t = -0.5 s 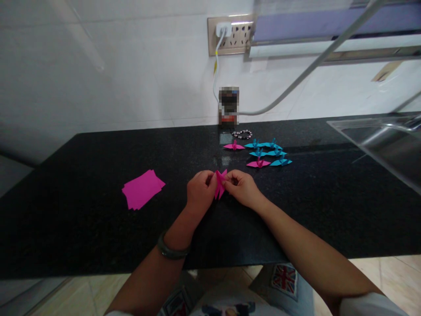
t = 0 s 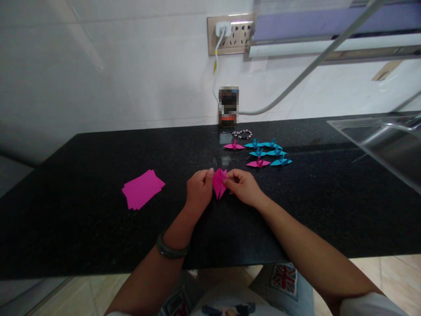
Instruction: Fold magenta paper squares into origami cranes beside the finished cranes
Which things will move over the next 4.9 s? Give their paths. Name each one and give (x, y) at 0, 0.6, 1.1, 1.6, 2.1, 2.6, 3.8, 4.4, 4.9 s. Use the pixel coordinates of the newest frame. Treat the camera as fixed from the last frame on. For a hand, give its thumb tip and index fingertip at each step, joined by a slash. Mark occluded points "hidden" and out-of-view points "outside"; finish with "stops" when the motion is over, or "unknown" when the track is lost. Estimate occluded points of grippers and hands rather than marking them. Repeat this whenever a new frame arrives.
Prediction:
partly folded magenta paper: (219, 183) (228, 177) (226, 177) (224, 180) stops
left hand: (213, 171)/(216, 177) (227, 185)/(229, 171) (219, 172)/(227, 176) (222, 175)/(228, 180) (222, 175)/(225, 179) stops
right hand: (225, 180)/(226, 182) (226, 177)/(230, 179) (224, 177)/(227, 177) (224, 178)/(226, 181) (226, 176)/(225, 177) (229, 174)/(226, 177) (225, 176)/(225, 176) (226, 175)/(226, 178) (229, 174)/(225, 174)

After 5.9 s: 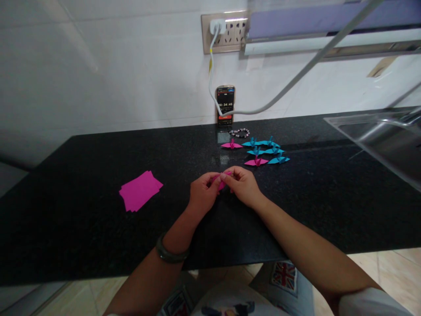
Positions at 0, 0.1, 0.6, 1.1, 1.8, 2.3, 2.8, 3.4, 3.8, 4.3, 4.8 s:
left hand: (222, 178)/(222, 177) (222, 178)/(223, 177) (223, 178)/(223, 177) (219, 175)/(218, 169) (220, 181)/(222, 169) (221, 183)/(224, 170) (219, 177)/(217, 172) (215, 174)/(218, 174) (215, 175)/(219, 178) (223, 180)/(224, 175) (226, 184)/(225, 168)

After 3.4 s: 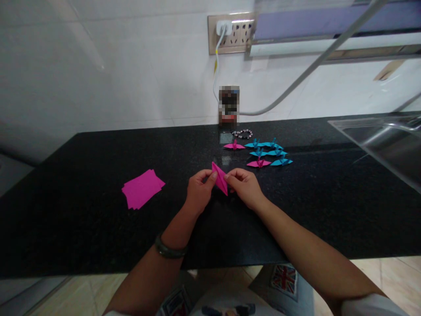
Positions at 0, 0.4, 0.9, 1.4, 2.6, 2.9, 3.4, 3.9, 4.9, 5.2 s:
partly folded magenta paper: (220, 178) (219, 181) (222, 179) (222, 182) (228, 179) (229, 182) (223, 183) (224, 179) (234, 182) (231, 187)
left hand: (217, 174)/(220, 174) (218, 175)/(221, 178) (225, 180)/(226, 175) (228, 184)/(227, 169) (223, 177)/(223, 191) (225, 178)/(225, 191) (221, 178)/(221, 187) (222, 178)/(222, 187) (229, 183)/(227, 193) (230, 186)/(230, 195)

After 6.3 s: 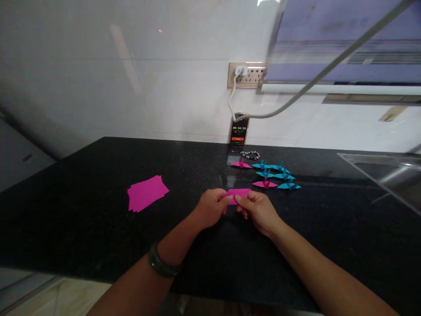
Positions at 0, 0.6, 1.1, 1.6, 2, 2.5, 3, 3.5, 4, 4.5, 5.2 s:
left hand: (233, 196)/(228, 208) (231, 194)/(224, 204) (231, 189)/(234, 191) (229, 187)/(234, 195) (229, 188)/(233, 196) (232, 189)/(237, 196) (233, 191)/(238, 197) (234, 192)/(237, 199) (237, 198)/(237, 198) (234, 194)/(233, 192) (234, 194)/(234, 199)
right hand: (237, 196)/(239, 206) (243, 192)/(245, 202) (244, 190)/(244, 199) (235, 202)/(232, 200) (235, 202)/(229, 202) (238, 199)/(234, 203) (236, 200)/(235, 204) (236, 199)/(237, 205) (238, 199)/(238, 206) (235, 200)/(239, 186) (237, 199)/(239, 205)

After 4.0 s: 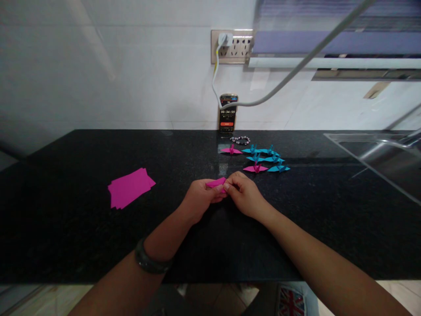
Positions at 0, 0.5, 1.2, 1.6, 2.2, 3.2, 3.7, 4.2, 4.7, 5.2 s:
right hand: (227, 185)/(227, 192) (223, 187)/(228, 172) (226, 186)/(228, 192) (226, 186)/(229, 192) (226, 185)/(229, 192) (223, 186)/(227, 193) (225, 184)/(226, 189) (226, 191)/(223, 179) (223, 195)/(218, 192) (225, 192)/(219, 193)

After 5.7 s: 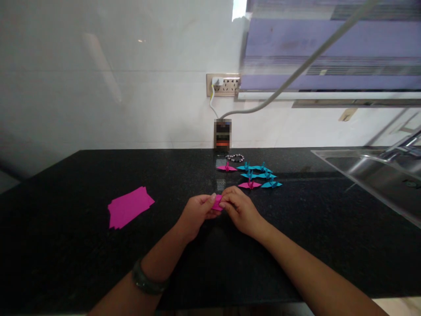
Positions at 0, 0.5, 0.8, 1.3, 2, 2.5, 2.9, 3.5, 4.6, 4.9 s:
left hand: (217, 196)/(222, 204) (219, 199)/(222, 204) (223, 204)/(223, 205) (220, 200)/(222, 204) (221, 201)/(222, 205) (221, 201)/(221, 205) (219, 202)/(217, 206) (217, 200)/(214, 205) (221, 204)/(221, 203) (221, 204)/(222, 204)
right hand: (224, 203)/(221, 208) (227, 202)/(221, 204) (226, 201)/(223, 206) (227, 198)/(226, 188) (223, 201)/(224, 189) (221, 203)/(222, 189) (224, 205)/(222, 185) (229, 197)/(223, 187) (224, 203)/(223, 206) (225, 203)/(222, 200)

